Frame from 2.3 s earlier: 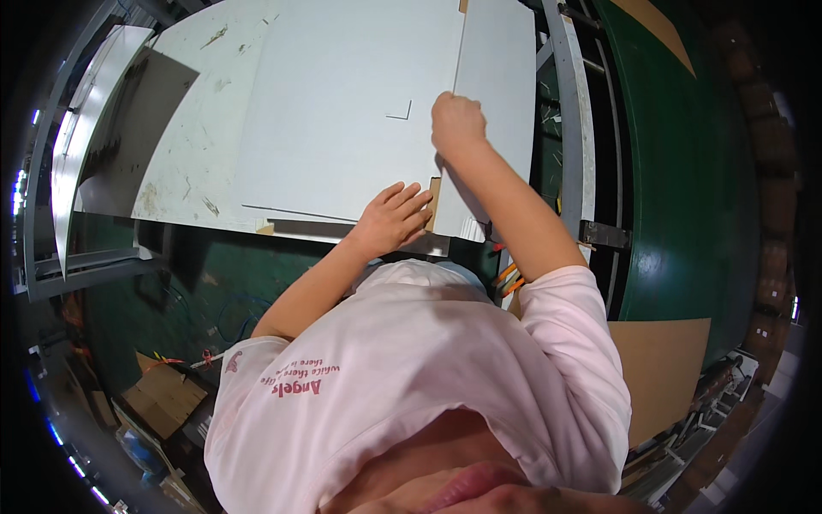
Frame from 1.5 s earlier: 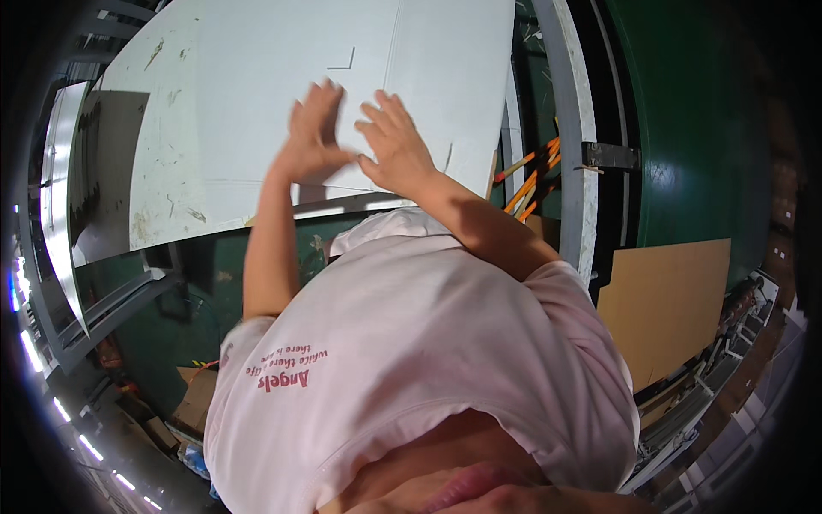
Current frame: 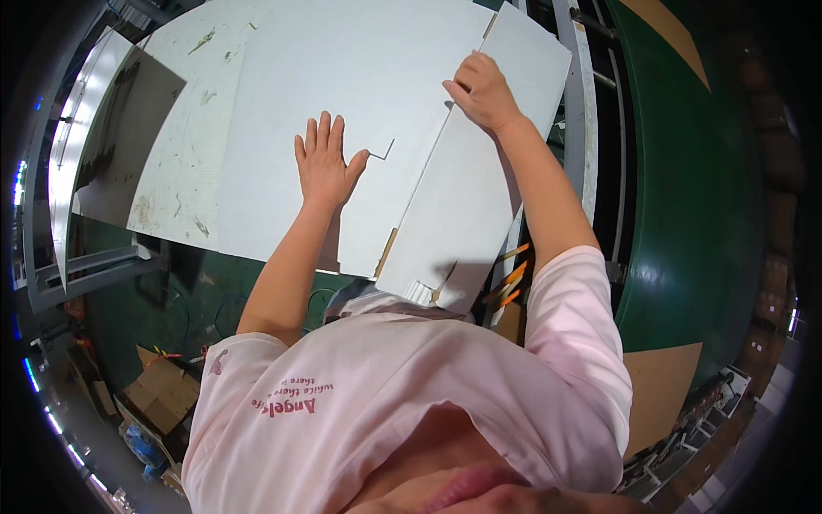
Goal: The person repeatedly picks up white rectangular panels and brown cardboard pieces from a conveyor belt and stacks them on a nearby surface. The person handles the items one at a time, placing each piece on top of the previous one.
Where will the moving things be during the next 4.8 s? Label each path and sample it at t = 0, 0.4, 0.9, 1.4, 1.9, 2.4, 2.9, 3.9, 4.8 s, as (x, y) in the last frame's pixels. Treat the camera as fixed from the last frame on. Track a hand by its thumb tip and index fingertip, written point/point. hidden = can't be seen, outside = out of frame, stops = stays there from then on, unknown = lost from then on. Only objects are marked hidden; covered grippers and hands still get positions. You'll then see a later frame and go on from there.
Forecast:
white and brown cardboard box blank: (379, 148) (374, 163) (380, 144) (384, 142) (372, 129) (383, 125) (379, 132) (311, 116) (311, 116)
white and brown cardboard box blank: (659, 389) (659, 389) (659, 389) (659, 389) (659, 389) (659, 389) (659, 389) (700, 205) (576, 115)
left hand: (364, 152)/(337, 119) (360, 166)/(333, 131) (360, 185)/(340, 148) (397, 283)/(404, 246) (393, 280)/(400, 247) (411, 201)/(417, 130) (409, 207)/(417, 134) (386, 215)/(386, 133) (401, 205)/(397, 146)
right hand: (447, 86)/(466, 90) (443, 90)/(457, 94) (488, 105)/(533, 99) (484, 103)/(529, 97) (461, 116)/(512, 99) (499, 115)/(520, 115) (503, 121)/(514, 119) (672, 230)/(680, 227) (561, 192)/(578, 175)

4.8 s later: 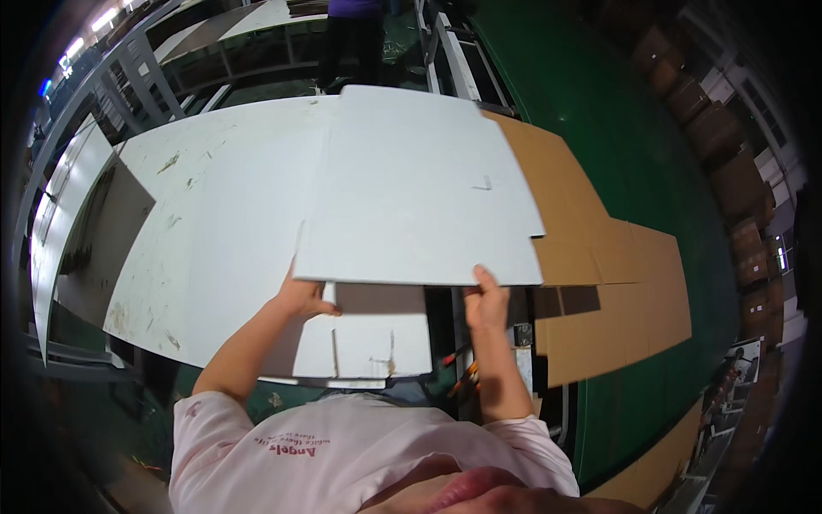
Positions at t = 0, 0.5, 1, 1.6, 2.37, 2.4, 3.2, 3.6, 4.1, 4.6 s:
white and brown cardboard box blank: (456, 199) (313, 274) (318, 283) (291, 283) (301, 291) (300, 291) (309, 268) (320, 258) (325, 236) (325, 236)
white and brown cardboard box blank: hidden hidden hidden (578, 466) (578, 466) (578, 466) (578, 466) (578, 466) (582, 204) (537, 181)
left hand: (342, 312)/(333, 262) (292, 421)/(298, 411) (348, 378)/(351, 371) (358, 377)/(353, 374) (356, 379)/(354, 352) (357, 381)/(356, 349) (354, 309)/(348, 238) (359, 309)/(356, 240) (329, 323)/(326, 246) (336, 324)/(326, 250)
right hand: (472, 268)/(488, 250) (301, 362)/(294, 373) (383, 392)/(376, 376) (378, 274)/(376, 260) (354, 289)/(367, 262) (358, 285)/(374, 258) (419, 220)/(425, 221) (433, 241)/(436, 244) (546, 265)/(558, 246) (587, 209)/(589, 211)

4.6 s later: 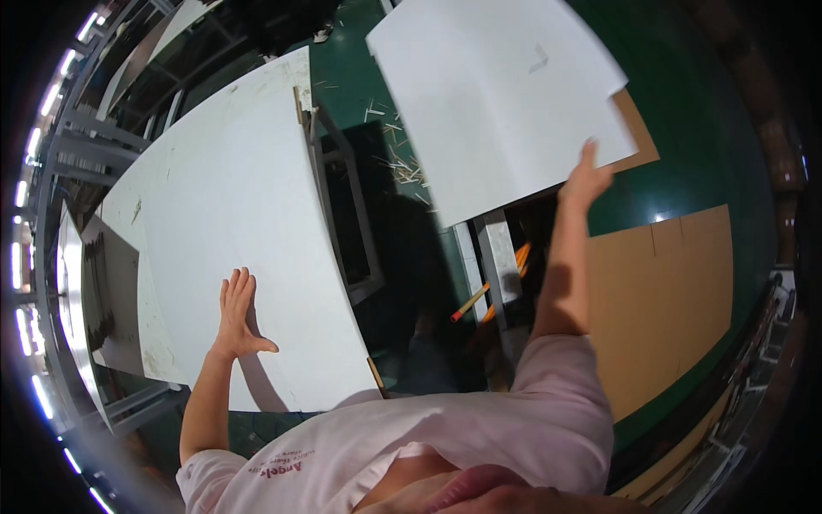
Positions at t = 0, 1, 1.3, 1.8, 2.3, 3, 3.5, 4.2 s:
white and brown cardboard box blank: (507, 103) (205, 350) (211, 346) (216, 362) (212, 375) (211, 350) (235, 309) (245, 334)
left hand: (282, 350)/(250, 276) (307, 364)/(303, 342) (287, 452)/(291, 452) (313, 400)/(308, 392) (318, 406)/(307, 395) (318, 407)/(306, 400) (315, 381)/(291, 329) (310, 379)/(282, 334)
right hand: (588, 137)/(593, 137) (289, 385)/(303, 351) (272, 392)/(274, 394) (342, 433)/(335, 412) (411, 314)/(410, 272) (291, 322)/(286, 310) (358, 166)/(380, 180) (319, 250)/(364, 208)

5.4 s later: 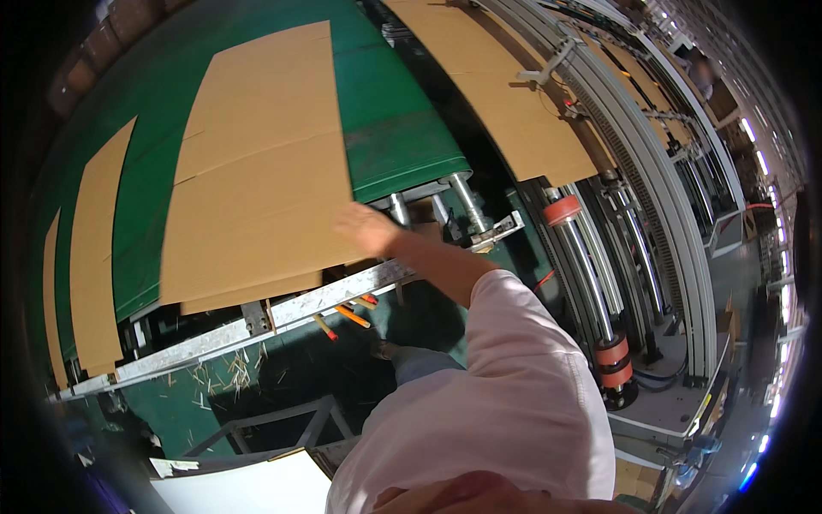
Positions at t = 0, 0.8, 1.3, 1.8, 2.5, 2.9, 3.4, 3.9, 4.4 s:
white and brown cardboard box blank: (257, 173) (194, 284) hidden outside outside outside outside outside outside
left hand: (340, 487)/(327, 489) (351, 506)/(338, 512) (362, 491)/(335, 501) (399, 502)/(389, 502) (366, 488)/(347, 497) (363, 486)/(347, 494) (365, 493)/(351, 500) outside outside
right hand: (351, 237)/(336, 227) (267, 268)/(263, 259) (285, 504)/(261, 487) outside (198, 377)/(180, 361) (255, 504)/(239, 507) (300, 512)/outside outside outside/(367, 509)

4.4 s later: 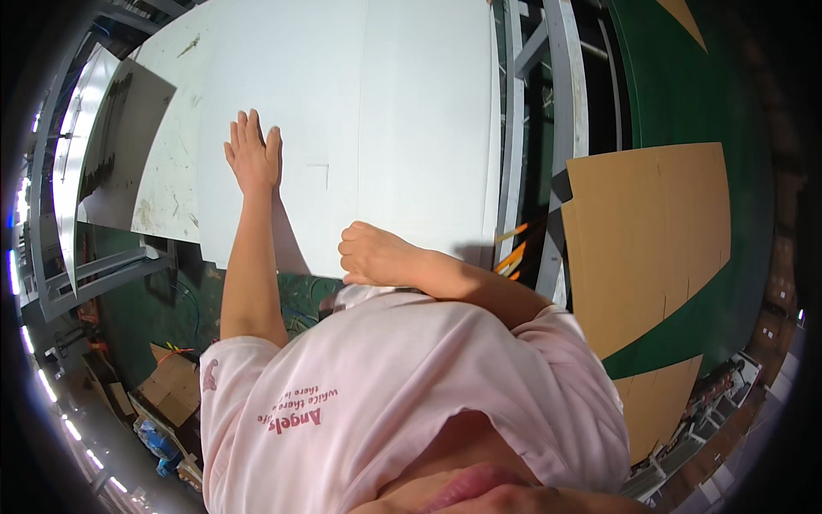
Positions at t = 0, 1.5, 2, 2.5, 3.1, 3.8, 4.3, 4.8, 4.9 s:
white and brown cardboard box blank: (349, 141) (358, 148) (361, 122) (359, 122) (365, 116) (368, 111) (359, 149) (347, 116) (335, 115)
left hand: (274, 128)/(251, 110) (275, 118)/(250, 99) (383, 170)/(381, 91) (379, 170)/(381, 92) (381, 168)/(383, 86) (398, 113)/(395, 65) (365, 277)/(375, 238) (358, 258)/(367, 237) (349, 257)/(357, 234)
right hand: (350, 278)/(361, 267) (362, 231)/(365, 227) (493, 120)/(505, 120) (441, 66)/(458, 83) (479, 124)/(496, 118) (490, 131)/(516, 115) (455, 140)/(512, 118) (455, 152)/(492, 128) (512, 176)/(538, 156)

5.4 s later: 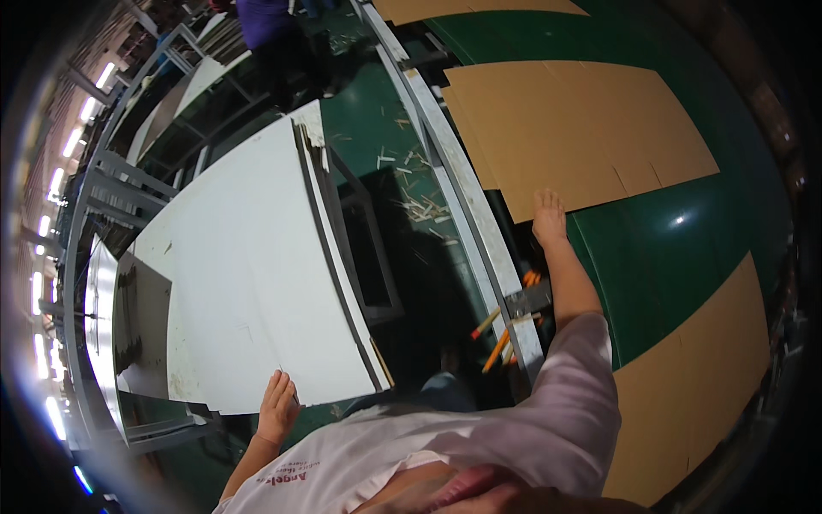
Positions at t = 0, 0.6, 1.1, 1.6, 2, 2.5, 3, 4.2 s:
white and brown cardboard box blank: (578, 135) (479, 132) (261, 190) (183, 396) (187, 415) (186, 440) (163, 437) (178, 383)
left hand: (297, 407)/(292, 385) (303, 412)/(298, 389) (318, 397)/(307, 375) (241, 485)/(232, 464) unknown
right hand: (539, 216)/(538, 193) (520, 189)/(518, 190) (414, 215)/(425, 190) (299, 365)/(302, 363) (285, 365)/(295, 354) (280, 374)/(291, 381) (300, 405)/(307, 412) (322, 375)/(298, 357)

